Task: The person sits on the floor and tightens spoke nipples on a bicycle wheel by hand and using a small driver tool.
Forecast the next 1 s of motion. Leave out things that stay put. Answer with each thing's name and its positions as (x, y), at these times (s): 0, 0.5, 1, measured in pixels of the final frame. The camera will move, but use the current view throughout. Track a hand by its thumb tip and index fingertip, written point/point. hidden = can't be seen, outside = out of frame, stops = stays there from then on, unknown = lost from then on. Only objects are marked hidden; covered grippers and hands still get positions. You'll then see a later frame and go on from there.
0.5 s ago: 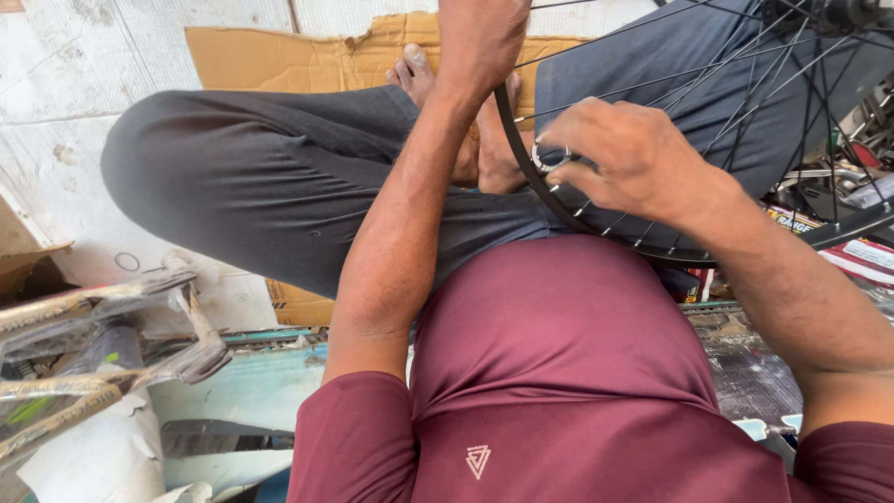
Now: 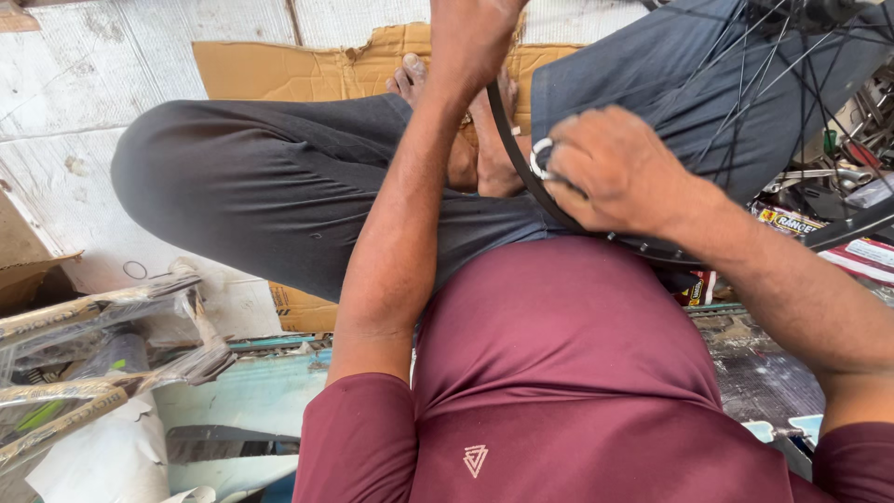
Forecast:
round silver spoke wrench: (545, 158) (590, 150) (555, 180)
right hand: (559, 188)/(564, 167) (595, 177)/(600, 158) (570, 191)/(564, 178)

